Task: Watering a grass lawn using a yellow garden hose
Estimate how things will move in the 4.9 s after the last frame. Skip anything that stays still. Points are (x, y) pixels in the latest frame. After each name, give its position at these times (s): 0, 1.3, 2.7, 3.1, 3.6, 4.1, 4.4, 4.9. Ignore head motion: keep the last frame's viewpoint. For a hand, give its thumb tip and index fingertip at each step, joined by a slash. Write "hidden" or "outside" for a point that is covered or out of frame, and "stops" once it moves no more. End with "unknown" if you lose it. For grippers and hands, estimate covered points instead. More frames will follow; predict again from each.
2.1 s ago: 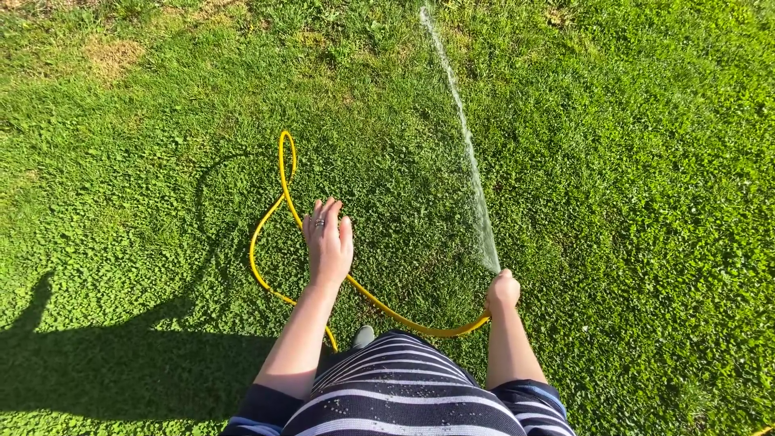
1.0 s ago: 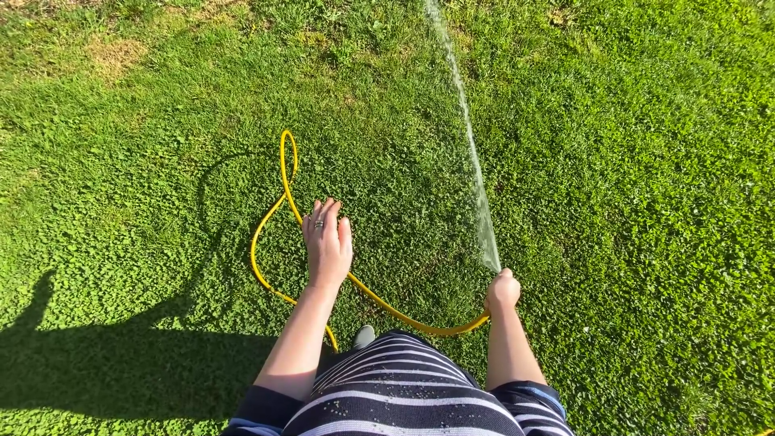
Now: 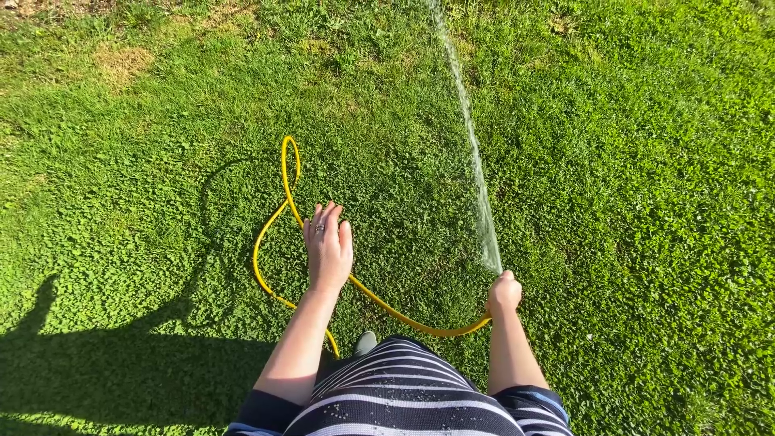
left hand: (345, 221)/(342, 209) (346, 220)/(342, 210) (345, 220)/(340, 210) (354, 219)/(349, 207) (359, 218)/(358, 208) (364, 219)/(361, 206) (367, 222)/(364, 210) (367, 225)/(364, 213)
right hand: (501, 276)/(492, 287) (506, 282)/(494, 291) (495, 279)/(489, 286) (518, 289)/(505, 291) (524, 296)/(508, 300) (522, 300)/(506, 301) (521, 289)/(504, 290) (515, 285)/(500, 290)

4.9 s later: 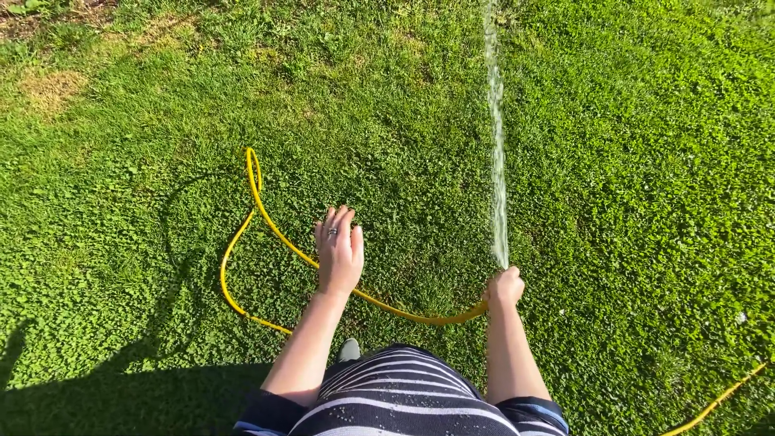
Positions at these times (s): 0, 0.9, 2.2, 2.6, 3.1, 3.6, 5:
yellow garden hose: (367, 298) (369, 288) (370, 289) (370, 278) (364, 308) (366, 301) (366, 301)
right hand: (508, 271)/(494, 277) (520, 275)/(503, 279) (530, 282)/(510, 284) (515, 246)/(501, 254) (482, 265)/(480, 270) (508, 277)/(496, 286) (509, 291)/(500, 300)

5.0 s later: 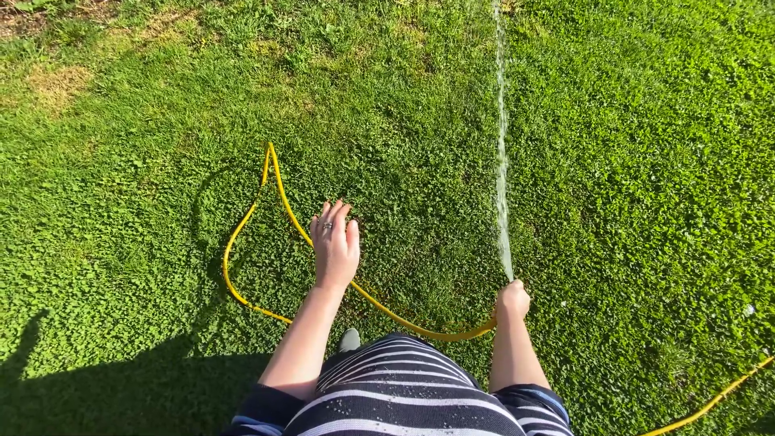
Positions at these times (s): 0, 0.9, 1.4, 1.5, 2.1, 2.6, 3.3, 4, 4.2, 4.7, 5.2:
yellow garden hose: (367, 297) (360, 316) (363, 318) (366, 313) (370, 306) (365, 291) (365, 275) (371, 278) (375, 286) (376, 301) (379, 296)
left hand: (354, 220)/(349, 208) (342, 222)/(336, 211) (333, 221)/(327, 210) (333, 222)/(327, 211) (333, 220)/(327, 209) (331, 223)/(323, 211) (320, 226)/(313, 215) (322, 224)/(315, 215) (328, 223)/(320, 213) (334, 220)/(326, 210) (334, 220)/(328, 210)
right hand: (510, 285)/(502, 294) (490, 278)/(486, 286) (481, 259)/(476, 279) (486, 255)/(482, 268) (474, 260)/(477, 269) (457, 236)/(450, 251) (457, 229)/(452, 246) (466, 228)/(465, 242) (462, 241)/(467, 245) (483, 251)/(484, 259) (492, 260)/(490, 268)

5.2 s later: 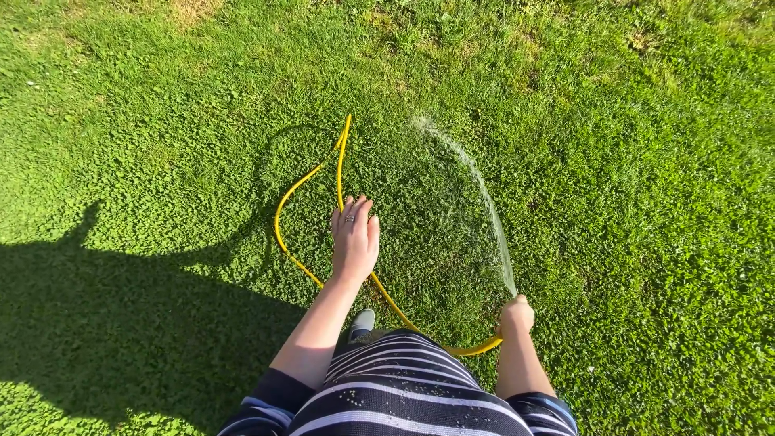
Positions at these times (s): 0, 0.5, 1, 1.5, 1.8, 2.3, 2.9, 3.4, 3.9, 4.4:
yellow garden hose: (387, 298) (387, 291) (363, 262) (382, 252) (361, 277) (424, 279) (431, 316) (424, 325) (415, 328) (420, 318)
left hand: (376, 216)/(373, 204) (387, 224)/(385, 214) (428, 296)/(420, 300) (362, 249)/(364, 248) (333, 260)/(330, 259) (402, 263)/(407, 256) (473, 256)/(476, 248) (487, 254)/(488, 243) (500, 244)/(500, 237) (496, 231)/(498, 219)
right hand: (510, 306)/(506, 312) (512, 277)/(493, 285) (483, 213)/(469, 226) (624, 213)/(600, 220) (675, 278)/(662, 272) (649, 356)/(636, 362) (640, 383)/(619, 384) (630, 383)/(607, 380) (635, 381)/(613, 382) (630, 360)/(608, 355)

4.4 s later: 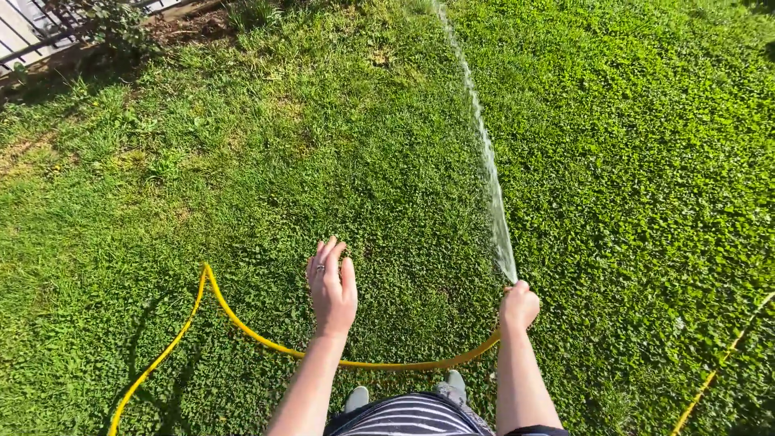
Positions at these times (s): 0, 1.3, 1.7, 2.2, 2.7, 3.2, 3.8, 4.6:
yellow garden hose: (351, 365) (361, 347) (367, 356) (365, 357) (364, 357) (359, 359) (350, 371) (358, 351)
left hand: (347, 258)/(346, 245) (347, 261)/(344, 248) (373, 256)/(369, 246) (377, 256)/(373, 245) (378, 254)/(374, 242) (373, 252)/(371, 241) (374, 252)/(371, 239) (368, 253)/(366, 241)
right hand: (520, 286)/(507, 292) (525, 272)/(519, 278) (510, 279)/(513, 282) (517, 294)/(514, 299) (522, 299)/(517, 306) (523, 307)/(516, 314) (530, 320)/(521, 325) (522, 309)/(521, 313)

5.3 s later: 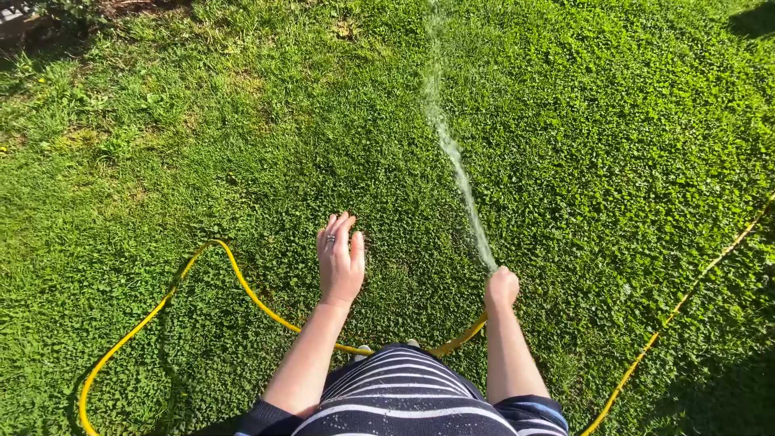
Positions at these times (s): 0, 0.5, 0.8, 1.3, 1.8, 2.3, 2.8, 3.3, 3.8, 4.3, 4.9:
yellow garden hose: (349, 349) (349, 336) (350, 326) (345, 344) (345, 335) (344, 342) (342, 344) (340, 348) (336, 360) (339, 345) (341, 345)
left hand: (358, 231)/(355, 219) (352, 233)/(348, 222) (345, 235)/(341, 223) (337, 237)/(332, 226) (335, 237)/(330, 226) (334, 237)/(330, 226) (333, 237)/(328, 226) (334, 237)/(329, 227) (339, 237)/(334, 226) (340, 235)/(336, 225) (344, 234)/(341, 224)
right hand: (500, 273)/(490, 280) (488, 255)/(482, 258) (485, 257)/(482, 257) (474, 267)/(470, 274) (469, 256)/(466, 264) (471, 261)/(464, 268) (458, 263)/(456, 270) (461, 262)/(455, 270) (482, 294)/(481, 302) (491, 298)/(489, 306) (510, 311)/(510, 319)

